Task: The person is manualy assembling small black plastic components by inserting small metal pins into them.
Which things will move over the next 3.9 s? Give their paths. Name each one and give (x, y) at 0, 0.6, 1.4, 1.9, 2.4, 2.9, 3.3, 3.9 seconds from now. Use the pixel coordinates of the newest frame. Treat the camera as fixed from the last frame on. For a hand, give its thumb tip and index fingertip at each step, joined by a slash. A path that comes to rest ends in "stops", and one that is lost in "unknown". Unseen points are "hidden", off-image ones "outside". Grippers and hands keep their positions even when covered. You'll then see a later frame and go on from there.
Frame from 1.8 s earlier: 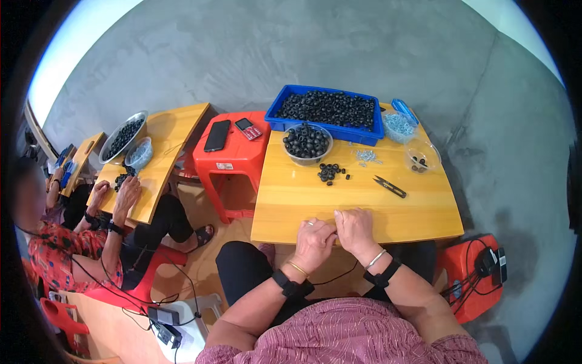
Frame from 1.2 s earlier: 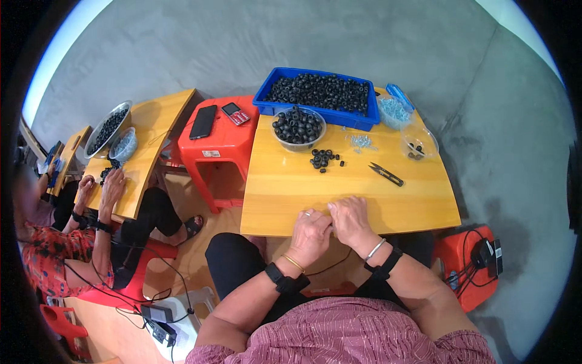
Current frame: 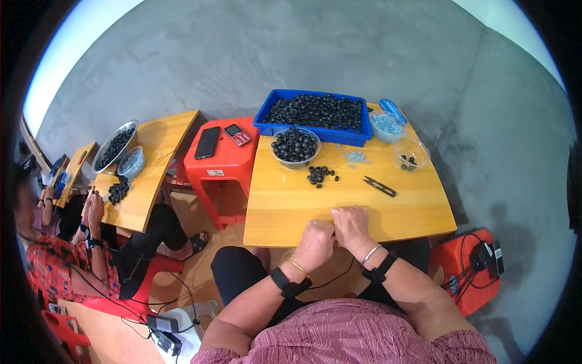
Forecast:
round black plastic assembly: hidden hidden (342, 222) (338, 223) (386, 200) hidden hidden hidden
left hand: (331, 237)/(330, 236) (332, 239)/(331, 237) (334, 225)/(339, 225) (329, 224)/(334, 228) (329, 233)/(336, 236) (321, 218)/(328, 228) (312, 216)/(322, 226) (318, 217)/(328, 210)
right hand: (334, 212)/(339, 220) (335, 217)/(339, 222) (349, 225)/(351, 221) (367, 216)/(366, 206) (384, 203)/(384, 197) (356, 178)/(355, 172) (340, 186)/(340, 180) (335, 179)/(334, 173)

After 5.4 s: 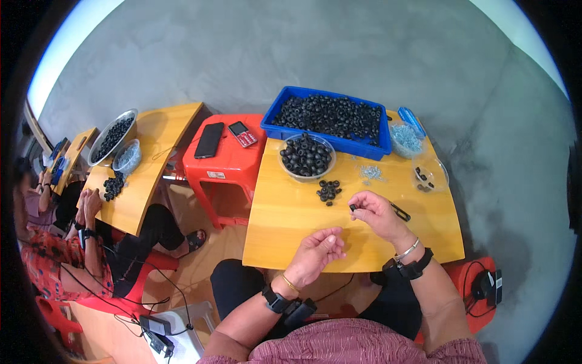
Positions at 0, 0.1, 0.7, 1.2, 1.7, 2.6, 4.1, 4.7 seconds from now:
round black plastic shell: hidden hidden hidden (334, 195) (344, 212) (339, 233) (338, 236) (334, 230)
left hand: (332, 237)/(341, 231) (336, 236)/(344, 229) (335, 233)/(325, 216) (334, 234)/(330, 217) (336, 234)/(346, 225) (332, 234)/(344, 232) (332, 236)/(340, 234) (329, 232)/(337, 230)
right hand: (354, 213)/(350, 205) (356, 218)/(351, 208) (357, 206)/(357, 198) (340, 201)/(336, 190) (348, 217)/(347, 208) (350, 236)/(348, 222) (386, 187)/(388, 185) (380, 203)/(382, 198)

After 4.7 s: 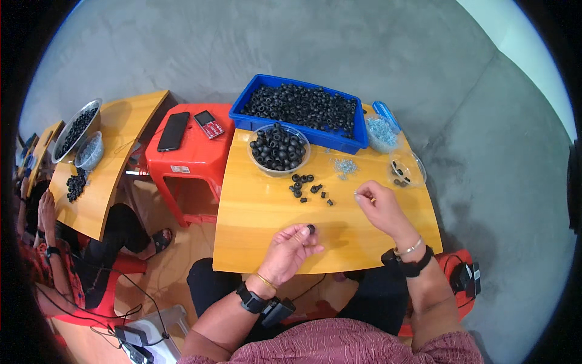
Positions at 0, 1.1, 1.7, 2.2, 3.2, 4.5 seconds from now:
round black plastic shell: (310, 228) (295, 223) (286, 221) (275, 220) (310, 233) (311, 232)
small metal pin: hidden hidden hidden (311, 228) (330, 231) (313, 236)
left hand: (305, 231)/(313, 229) (291, 224)/(300, 223) (279, 222)/(291, 220) (269, 219)/(280, 222) (305, 235)/(313, 227) (308, 235)/(315, 229)
right hand: (358, 199)/(359, 194) (377, 183)/(377, 182) (373, 171)/(374, 169) (313, 230)/(314, 226) (334, 228)/(327, 228) (323, 242)/(318, 234)

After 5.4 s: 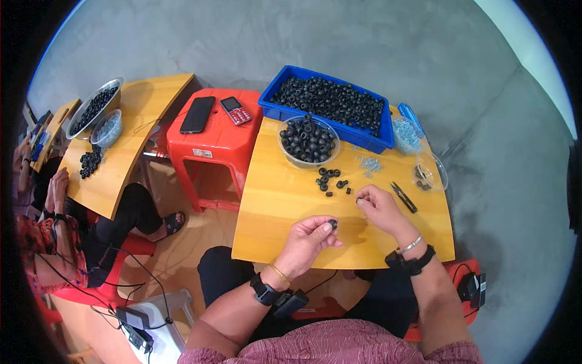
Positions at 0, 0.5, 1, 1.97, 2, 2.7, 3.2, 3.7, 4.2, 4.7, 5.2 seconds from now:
small black plastic plunger: (359, 200) (347, 225) (341, 229) (348, 241) (348, 242) hidden hidden hidden hidden hidden (343, 228)
round black plastic shell: (333, 224) (334, 224) (336, 227) (343, 238) (342, 238) (339, 236) (340, 236) (342, 233) (337, 226) stops
left hand: (328, 226)/(336, 220) (329, 227)/(337, 220) (331, 227)/(338, 223) (337, 236)/(346, 235) (337, 236)/(346, 235) (337, 235)/(346, 237) (339, 236)/(348, 239) (334, 228)/(342, 235) (329, 222)/(338, 228) (326, 219)/(336, 221) (325, 221)/(335, 224)
right hand: (358, 202)/(358, 198) (353, 227)/(350, 221) (345, 231)/(345, 228) (350, 247)/(347, 237) (349, 247)/(345, 237) (344, 246)/(336, 229) (340, 245)/(336, 228) (345, 243)/(341, 226) (343, 232)/(343, 218) (359, 215)/(359, 213) (344, 232)/(348, 225)

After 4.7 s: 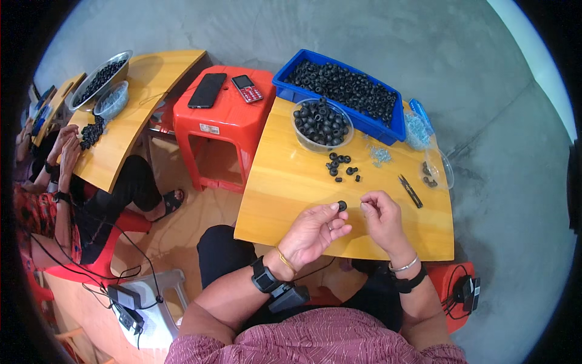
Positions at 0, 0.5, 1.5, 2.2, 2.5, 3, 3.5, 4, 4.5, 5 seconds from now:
round black plastic shell: (341, 207) (344, 209) (349, 216) (352, 221) (350, 221) (349, 223) (349, 231) (346, 227) (348, 224) (355, 225)
left hand: (335, 204)/(344, 207) (333, 206)/(343, 211) (343, 214)/(351, 217) (345, 216)/(351, 223) (345, 219)/(353, 224) (349, 222)/(354, 230) (348, 231)/(353, 235) (347, 226)/(356, 230) (346, 223)/(355, 228) (344, 220)/(351, 227)
right hand: (367, 203)/(367, 201) (351, 219)/(357, 212) (355, 221)/(360, 217) (351, 233)/(347, 214) (349, 232)/(348, 214) (346, 234)/(347, 216) (347, 240)/(346, 225) (343, 236)/(344, 221) (346, 234)/(342, 216) (361, 233)/(346, 217)

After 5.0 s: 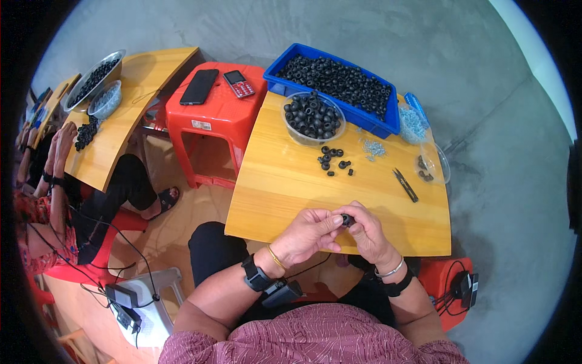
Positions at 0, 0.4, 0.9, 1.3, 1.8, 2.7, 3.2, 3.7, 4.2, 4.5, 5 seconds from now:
left hand: (337, 216)/(344, 222) (337, 218)/(344, 223) (349, 238)/(351, 218) (348, 239)/(348, 210) (345, 235)/(346, 212) (338, 220)/(343, 219) (338, 223)/(342, 226) (344, 224)/(350, 230) (338, 222)/(345, 229) stops
right hand: (353, 228)/(338, 212) (348, 230)/(338, 214) (352, 226)/(348, 212) (340, 230)/(342, 213) (340, 226)/(341, 216) (354, 220)/(354, 216) (349, 225)/(351, 218) (443, 161)/(446, 152) (352, 165)/(348, 157) (351, 168)/(347, 163) (339, 175)/(338, 167)

